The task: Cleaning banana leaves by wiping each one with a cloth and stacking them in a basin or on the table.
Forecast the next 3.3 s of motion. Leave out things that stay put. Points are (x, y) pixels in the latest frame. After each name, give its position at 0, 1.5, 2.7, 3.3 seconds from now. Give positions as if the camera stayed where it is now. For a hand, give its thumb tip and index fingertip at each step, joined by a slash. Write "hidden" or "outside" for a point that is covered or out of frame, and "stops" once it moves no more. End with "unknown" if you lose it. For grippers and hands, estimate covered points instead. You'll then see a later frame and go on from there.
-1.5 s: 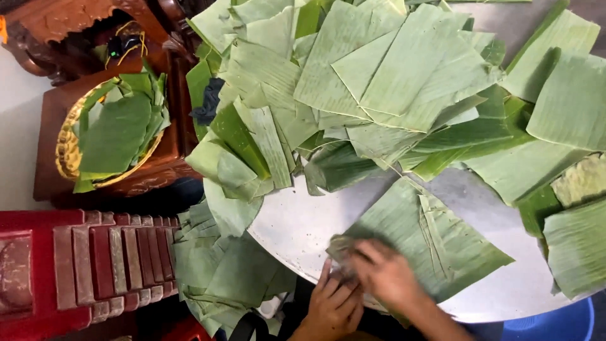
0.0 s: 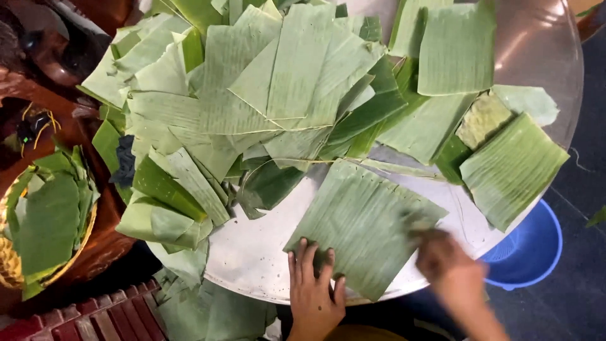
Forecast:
square banana leaf: (365, 225) (346, 213) (356, 225) (368, 243)
small greenish wiping cloth: (419, 227) (448, 191) (326, 234) (367, 175)
left hand: (343, 278)/(334, 254) (316, 275)/(310, 259) (331, 298)/(334, 286) (325, 284)/(327, 278)
right hand: (427, 248)/(422, 249) (449, 201)/(442, 200) (341, 246)/(330, 240) (370, 200)/(359, 198)

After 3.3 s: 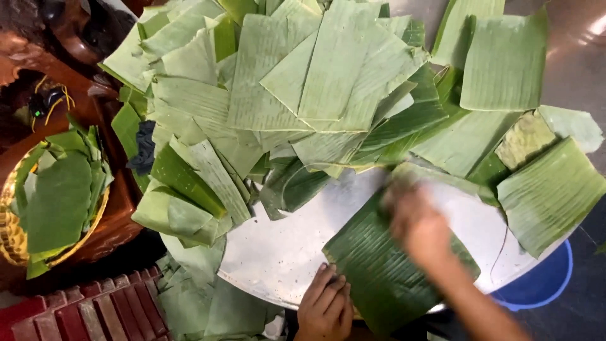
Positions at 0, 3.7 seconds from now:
small greenish wiping cloth: (398, 188) (327, 267)
narrow rectangular banana leaf: (335, 61) (380, 211)
left hand: (349, 297)/(350, 291) (354, 310)/(353, 294)
right hand: (398, 213)/(387, 210) (340, 290)/(330, 272)

